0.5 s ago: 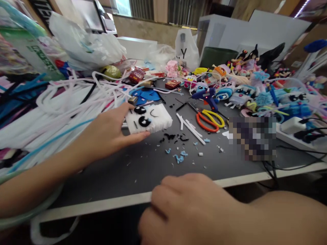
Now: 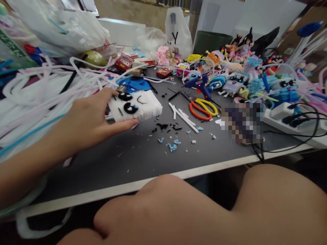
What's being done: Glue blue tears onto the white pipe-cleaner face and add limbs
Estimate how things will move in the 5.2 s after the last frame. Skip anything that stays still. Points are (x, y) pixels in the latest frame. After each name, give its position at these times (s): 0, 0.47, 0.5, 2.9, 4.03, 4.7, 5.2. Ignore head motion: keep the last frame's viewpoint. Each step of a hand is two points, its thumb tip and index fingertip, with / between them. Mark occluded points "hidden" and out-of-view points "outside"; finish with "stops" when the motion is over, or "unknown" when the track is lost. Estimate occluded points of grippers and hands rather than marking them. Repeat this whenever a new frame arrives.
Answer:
white pipe-cleaner face: (136, 107) (136, 108) (136, 107) (136, 106) (138, 106) (146, 117) (150, 124)
small light blue tear piece: hidden hidden hidden hidden hidden (170, 128) (161, 136)
left hand: (138, 116)/(120, 96) (138, 115)/(121, 95) (138, 115)/(122, 95) (139, 117)/(121, 94) (136, 119)/(121, 102) (146, 132)/(131, 109) (149, 141)/(137, 115)

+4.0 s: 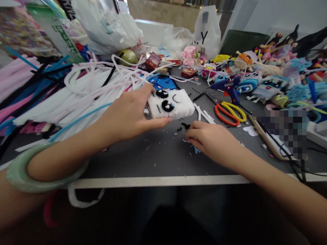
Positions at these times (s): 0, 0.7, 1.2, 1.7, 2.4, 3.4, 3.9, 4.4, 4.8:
white pipe-cleaner face: (170, 104) (179, 115) (183, 123) stops
small light blue tear piece: hidden (205, 129) (196, 136) (193, 136) (190, 136) (196, 135) (198, 137) stops
left hand: (168, 117)/(155, 98) (179, 130)/(165, 106) (181, 139)/(171, 112) (179, 139)/(171, 115) (180, 138)/(172, 116) (178, 138)/(170, 112) stops
right hand: (192, 138)/(189, 142) (212, 128)/(205, 132) (202, 138)/(194, 139) (200, 139)/(197, 135) (199, 140)/(194, 135) (202, 135)/(200, 135) (201, 136)/(203, 138) (201, 136)/(201, 138) (199, 141)/(200, 141)

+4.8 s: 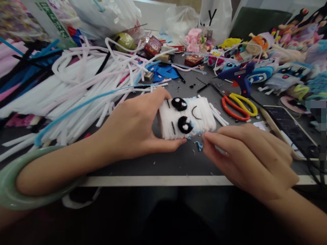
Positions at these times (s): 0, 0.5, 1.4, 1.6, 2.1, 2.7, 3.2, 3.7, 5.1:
left hand: (180, 134)/(170, 104) (184, 137)/(173, 110) (189, 138)/(171, 105) (188, 138)/(171, 106) (186, 139)/(171, 107) (185, 136)/(171, 108) (185, 137)/(171, 109) (187, 136)/(171, 109) (187, 140)/(171, 107)
right hand: (205, 138)/(206, 138) (203, 139)/(206, 138) (210, 131)/(209, 135) (210, 130)/(207, 131) (219, 132)/(211, 128) (217, 133)/(214, 131) (212, 132)/(208, 135) (214, 132)/(211, 138) (225, 142)/(212, 139)

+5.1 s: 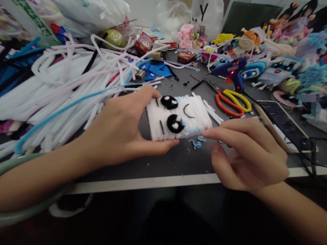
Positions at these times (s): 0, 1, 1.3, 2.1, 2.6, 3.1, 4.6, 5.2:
white pipe-cleaner face: (178, 116) (178, 117) (178, 120) (177, 121) (178, 121) (178, 122) stops
small light blue tear piece: (194, 129) (194, 129) (195, 133) (195, 134) (195, 134) (193, 134) (194, 135) (194, 137)
left hand: (179, 139)/(161, 106) (178, 140)/(163, 105) (178, 141)/(163, 105) (177, 140)/(163, 104) (175, 140)/(164, 110) stops
right hand: (218, 139)/(204, 137) (211, 134)/(208, 128) (199, 134)/(202, 134) (203, 133)/(201, 133) (203, 136)/(200, 131) (200, 135)/(196, 134) (199, 136)/(198, 135) (202, 135)/(199, 139)

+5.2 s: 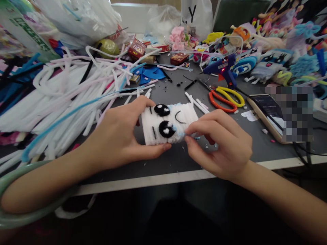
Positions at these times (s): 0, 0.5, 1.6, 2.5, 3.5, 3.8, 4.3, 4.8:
right hand: (190, 132)/(187, 136) (191, 131)/(188, 138) (194, 127)/(193, 133) (199, 124)/(192, 123) (196, 127)/(192, 124) (192, 128)/(190, 125) (195, 119)/(197, 127) (202, 116)/(202, 124)

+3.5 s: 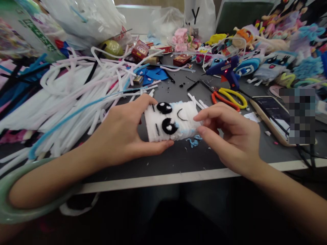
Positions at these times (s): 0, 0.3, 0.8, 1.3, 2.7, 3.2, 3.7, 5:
right hand: (199, 128)/(196, 125) (196, 129)/(194, 126) (199, 120)/(201, 127) (206, 117)/(206, 125) (321, 47)/(286, 78) unknown

